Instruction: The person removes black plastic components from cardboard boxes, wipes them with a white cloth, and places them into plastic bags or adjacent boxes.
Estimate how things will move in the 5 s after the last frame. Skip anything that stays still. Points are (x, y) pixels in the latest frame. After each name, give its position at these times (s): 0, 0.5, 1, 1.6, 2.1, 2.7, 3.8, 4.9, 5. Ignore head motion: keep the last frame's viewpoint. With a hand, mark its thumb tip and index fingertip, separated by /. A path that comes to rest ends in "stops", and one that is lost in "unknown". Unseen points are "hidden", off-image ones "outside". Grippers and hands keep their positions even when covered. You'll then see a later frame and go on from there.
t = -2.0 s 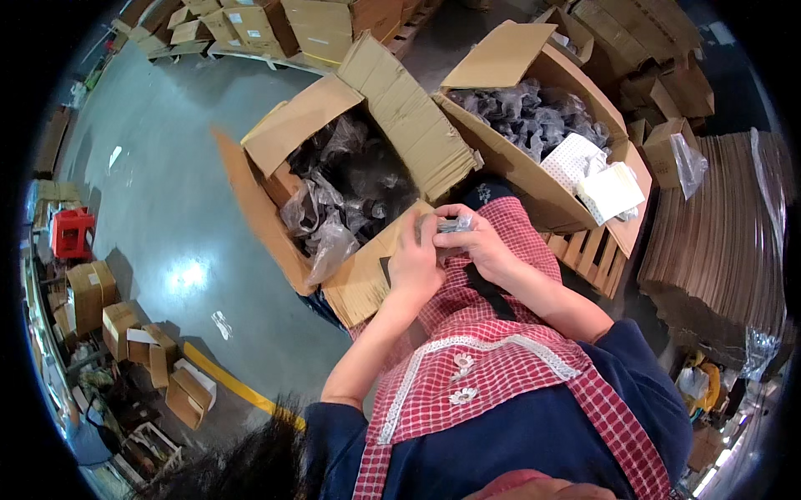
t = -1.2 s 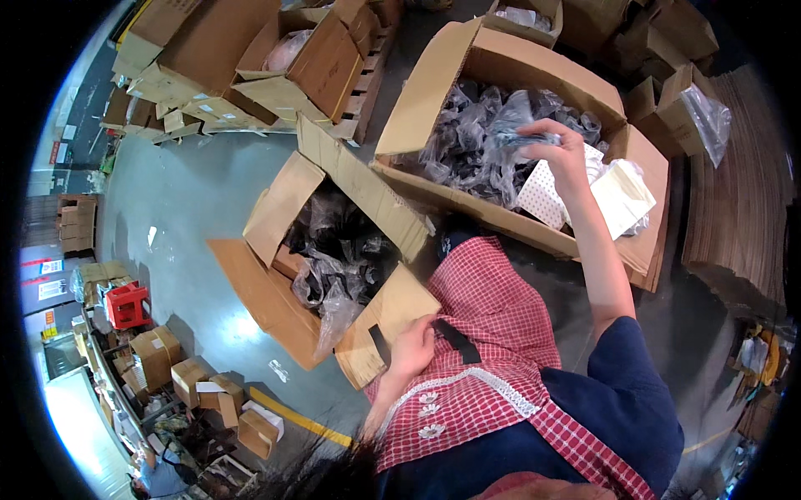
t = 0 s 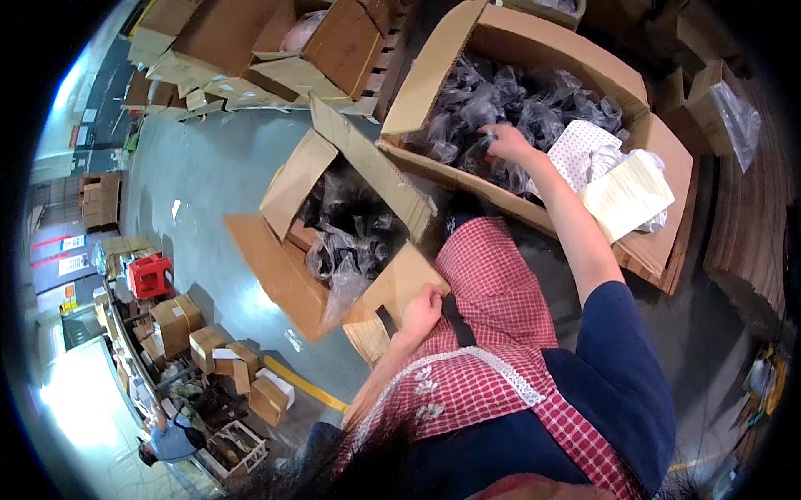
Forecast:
clear plastic bag: (343, 289) (343, 289) (343, 289) (343, 289) (343, 289) (343, 289) (343, 289) (333, 301) (329, 305)
stack of curved black plastic brackets: hidden hidden hidden hidden hidden hidden (357, 254) (406, 225) (407, 226)
open cardboard box of black parts: (344, 231) (344, 231) (344, 231) (344, 231) (344, 231) (361, 225) (338, 248) stops
left hand: (438, 296)/(437, 292) (382, 341)/(378, 337) (379, 345)/(382, 350) (378, 318)/(380, 319) (413, 333)/(406, 316) (356, 357)/(349, 353) (345, 329)/(344, 324) (362, 316)/(359, 309) (367, 319)/(362, 311)
right hand: (491, 151)/(481, 133) (499, 266)/(512, 256) (506, 354)/(509, 351) (480, 327)/(503, 318) (385, 217)/(375, 208) (384, 181)/(367, 176) (368, 251)/(369, 254) (411, 209)/(413, 202) (413, 211)/(414, 203)

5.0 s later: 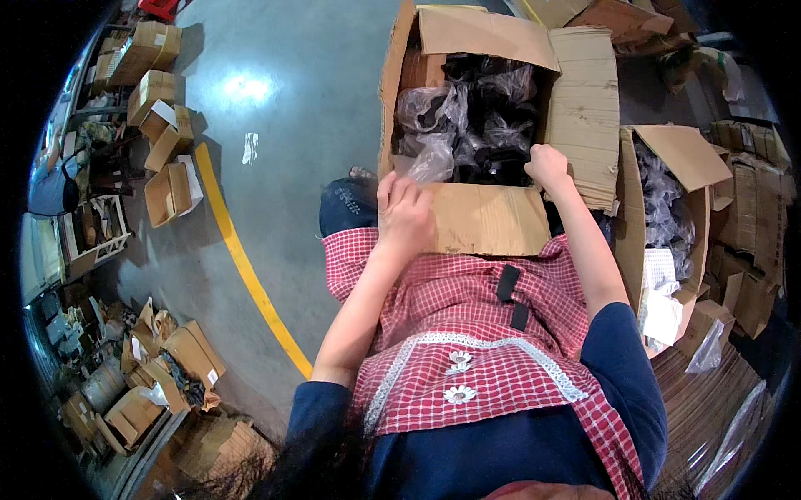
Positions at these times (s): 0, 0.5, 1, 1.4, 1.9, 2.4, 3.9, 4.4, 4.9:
black plastic corner bracket: hidden hidden hidden hidden hidden hidden (539, 178) (501, 224) (413, 211)
black plastic corner bracket: hidden hidden hidden hidden hidden hidden (537, 167) (507, 207) (406, 206)
clear plastic bag: (429, 162) (462, 168) (453, 151) (451, 158) stops
left hand: (426, 211)/(429, 198) (431, 218)/(441, 205) (397, 189)/(401, 174) (401, 190)/(406, 175) (400, 185)/(388, 164) (399, 185)/(391, 166) (441, 202)/(446, 187) (475, 236)/(491, 203) (408, 208)/(407, 193)
right hand: (533, 164)/(536, 160) (485, 176)/(476, 136) (469, 163)/(464, 156) (438, 120)/(438, 118) (473, 112)/(490, 116) (477, 100)/(486, 97) (582, 191)/(580, 177) (533, 225)/(521, 216) (478, 177)/(471, 174)

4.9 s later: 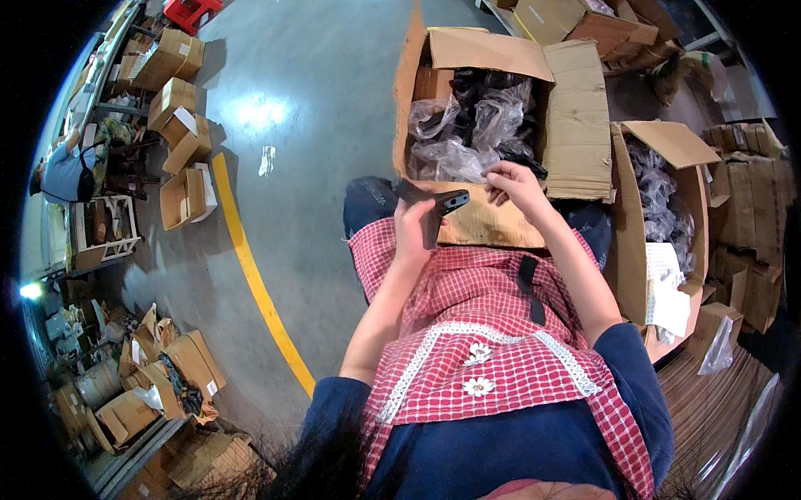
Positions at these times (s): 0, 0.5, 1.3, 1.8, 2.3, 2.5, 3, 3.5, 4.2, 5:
white cloth: hidden hidden hidden (678, 308) (678, 308) (678, 308) (678, 308) (676, 299) (532, 183) (522, 166)
black plastic corner bracket: (432, 205) (434, 216) (429, 208) (430, 202) (439, 205) (431, 204) (435, 208) (443, 200) (498, 165) (488, 143)
black plastic corner bracket: (425, 200) (428, 211) (423, 203) (427, 197) (445, 201) (437, 201) (441, 205) (449, 198) (501, 160) (491, 139)
cream sticker sheet: (670, 309) (670, 309) (670, 309) (670, 309) (670, 309) (664, 298) (680, 275) (651, 241) stops
left hand: (428, 201)/(427, 189) (430, 209)/(426, 199) (426, 206)/(422, 191) (435, 203)/(422, 185) (442, 193)/(432, 182) (435, 192)/(425, 180) (436, 194)/(429, 183) (433, 188)/(440, 179) (520, 172)/(505, 154) (508, 142)/(497, 137)
right hand: (490, 176)/(484, 176) (467, 146)/(469, 143) (567, 77)/(573, 70) (625, 236)/(629, 220) (671, 301)/(685, 305) (670, 316)/(677, 318) (674, 265)/(677, 258) (661, 309)/(666, 301) (486, 226)/(492, 189) (492, 197)/(476, 171)

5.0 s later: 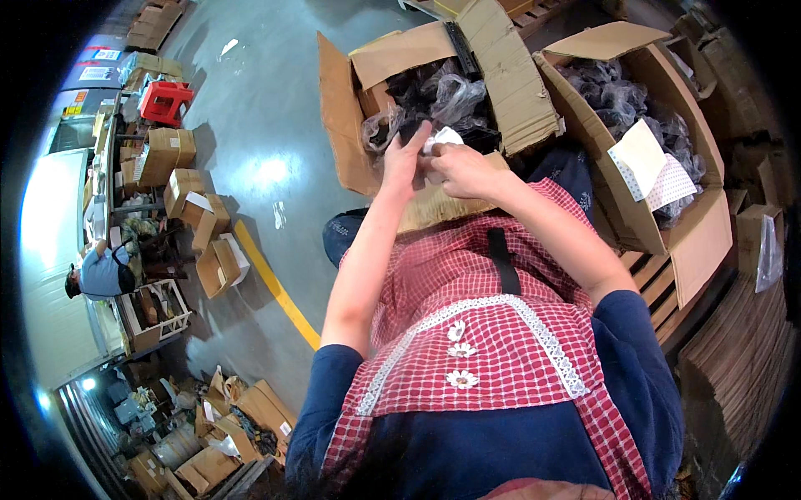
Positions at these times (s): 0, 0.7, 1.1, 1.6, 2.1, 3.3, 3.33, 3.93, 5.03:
white cloth: (442, 141) (432, 143) (446, 140) (455, 137) (479, 168) (524, 129) (526, 127) (463, 159) (396, 178)
black plastic corner bracket: (412, 135) (381, 135) (378, 142) (392, 152) (399, 183) (410, 188) (411, 188) (381, 173) (390, 162)
black plastic corner bracket: (413, 130) (382, 130) (387, 149) (403, 164) (477, 153) (418, 157) (418, 158) (384, 135) (422, 161)
left hand: (426, 125)/(422, 125) (391, 121)/(397, 123) (377, 118)/(382, 124) (403, 126)/(403, 131) (376, 138)/(423, 156) (380, 163)/(412, 167) (382, 162)/(412, 166) (361, 148)/(377, 159) (374, 147)/(402, 139)
right hand: (440, 181)/(415, 165) (413, 173)/(404, 147) (462, 139)/(456, 119) (461, 145)/(460, 121) (483, 136)/(456, 142) (533, 111)/(528, 100) (525, 119)/(519, 107) (477, 176)/(479, 156) (415, 211)/(395, 190)

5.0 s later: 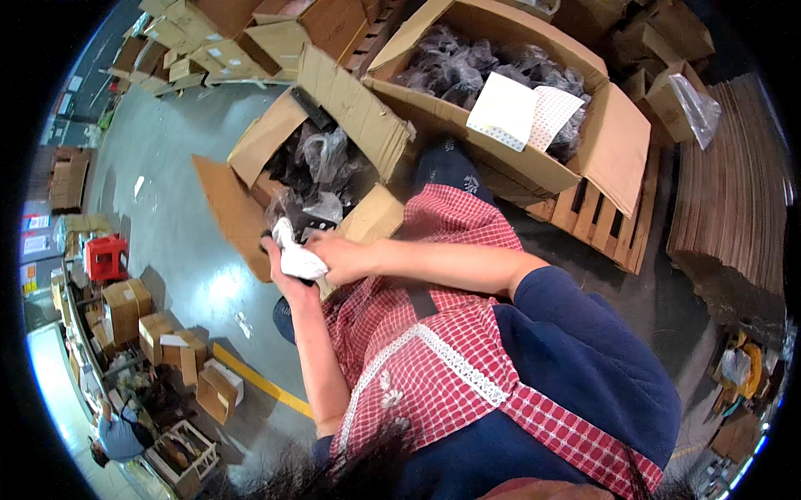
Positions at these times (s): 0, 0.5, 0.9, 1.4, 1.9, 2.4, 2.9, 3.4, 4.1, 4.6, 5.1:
white cloth: (297, 254) (320, 178) (295, 243) (317, 204) (314, 231) (337, 202) (368, 202) (383, 206) (373, 225) (377, 173) (326, 256)
black plastic corner bracket: (285, 242) (277, 253) (278, 242) (294, 252) (297, 252) (325, 245) (337, 250) (330, 257) (343, 265) (347, 259) hidden
black plastic corner bracket: (310, 229) (271, 226) (311, 208) (316, 216) (322, 225) (327, 234) (323, 201) (335, 179) (336, 241) (327, 240) (331, 221)
left hand: (265, 238)/(287, 218) (249, 247)/(266, 241) (285, 235)/(295, 224) (265, 240)/(282, 226) (286, 238)/(299, 229) (299, 232)/(318, 230) (312, 245)/(323, 246) (323, 263)/(320, 252) (309, 250)/(331, 245) (318, 247)/(329, 241) (314, 247)/(321, 229)
right hand: (327, 273)/(302, 264) (334, 214)/(324, 198) (322, 280)/(304, 258) (335, 250)/(315, 215) (330, 249)/(316, 233) (346, 231)/(340, 205) (350, 182)/(341, 179) (376, 179)/(358, 180) (350, 211)/(343, 215) (362, 193)/(361, 179) (368, 280)/(335, 257)

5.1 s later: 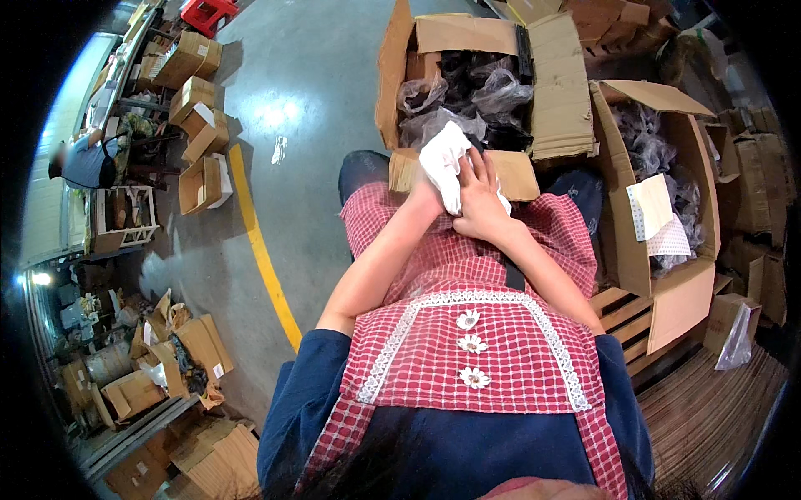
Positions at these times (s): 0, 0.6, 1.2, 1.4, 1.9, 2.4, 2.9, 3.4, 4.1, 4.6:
white cloth: (446, 162) (459, 155) (512, 132) (462, 179) (493, 206) (522, 198) (515, 206) (506, 200) (525, 177) (665, 269)
black plastic corner bracket: hidden hidden (437, 158) (453, 145) (406, 111) (466, 179) (471, 197) (467, 184) (474, 190) (453, 160)
black plastic corner bracket: (474, 142) (452, 109) (435, 135) (458, 134) (469, 189) (513, 155) (502, 171) (487, 164) (485, 173) (460, 144)
left hand: (442, 146)/(459, 139) (442, 133)/(455, 129) (418, 137)/(434, 138) (446, 138)/(462, 140) (414, 124)/(417, 128) (469, 167)/(461, 158) (475, 165)/(484, 163) (460, 145)/(471, 144) (460, 151)/(471, 143) (432, 135)/(446, 126)
right hand: (459, 212)/(452, 170) (471, 190)/(458, 162) (511, 159)/(525, 133) (462, 207)/(458, 171) (487, 209)/(482, 187) (541, 163)/(524, 153) (526, 185)/(500, 165) (529, 192)/(505, 159) (544, 179)/(527, 159) (680, 290)/(681, 264)

